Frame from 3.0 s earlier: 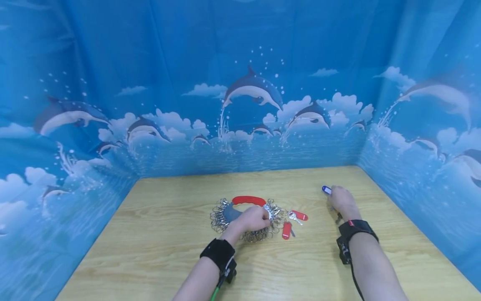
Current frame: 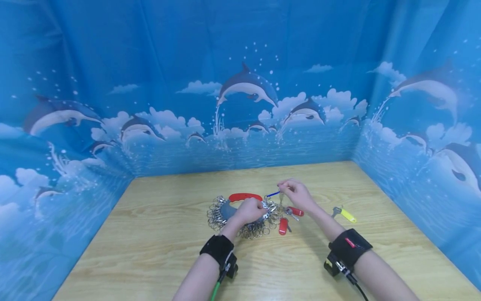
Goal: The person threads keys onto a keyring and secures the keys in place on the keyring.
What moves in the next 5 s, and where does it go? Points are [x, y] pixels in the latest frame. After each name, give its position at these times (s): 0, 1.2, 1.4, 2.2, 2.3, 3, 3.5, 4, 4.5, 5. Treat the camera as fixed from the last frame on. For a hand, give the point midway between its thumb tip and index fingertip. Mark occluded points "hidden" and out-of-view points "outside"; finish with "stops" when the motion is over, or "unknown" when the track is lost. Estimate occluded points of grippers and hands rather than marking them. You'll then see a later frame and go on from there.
key with blue tag: [276, 194] [284, 217] [284, 217] [279, 217] stops
right hand: [279, 190] [272, 208] [272, 208] [271, 208] [270, 209] [268, 211] [268, 211] [268, 210] stops

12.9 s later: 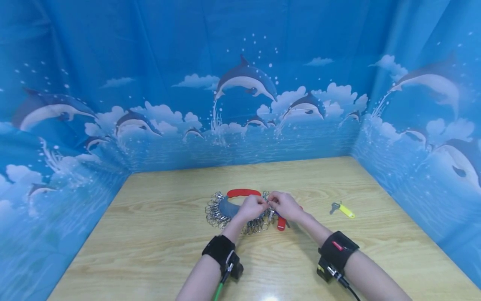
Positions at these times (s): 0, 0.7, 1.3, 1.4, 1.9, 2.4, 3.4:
key with blue tag: [274, 213] [272, 214] [273, 215] [273, 214] [272, 214] [273, 214] [275, 226]
left hand: [265, 209] [262, 209] [265, 210] [267, 210] [264, 208] [265, 209] [262, 222]
right hand: [268, 203] [266, 203] [265, 203] [267, 203] [267, 203] [267, 203] [266, 217]

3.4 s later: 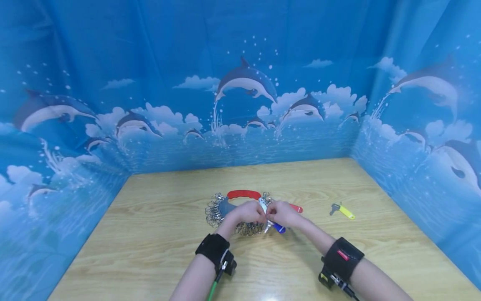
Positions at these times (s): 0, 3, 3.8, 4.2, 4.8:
key with yellow tag: hidden [332, 207] [310, 187] [285, 206] hidden
left hand: [262, 223] [235, 228] [235, 217] [239, 217] [238, 221]
right hand: [266, 218] [336, 200] [307, 177] [278, 199] [272, 205]

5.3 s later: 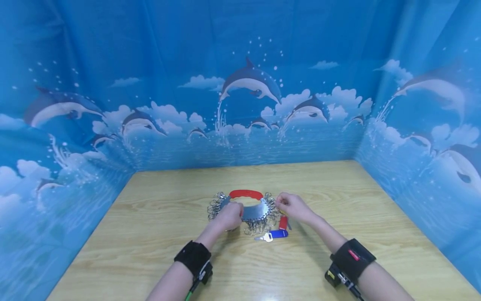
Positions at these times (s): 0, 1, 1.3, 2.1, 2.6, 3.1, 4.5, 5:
right hand: [275, 205] [275, 205] [275, 206] [277, 208] [273, 211] [269, 212] [255, 216] [249, 213]

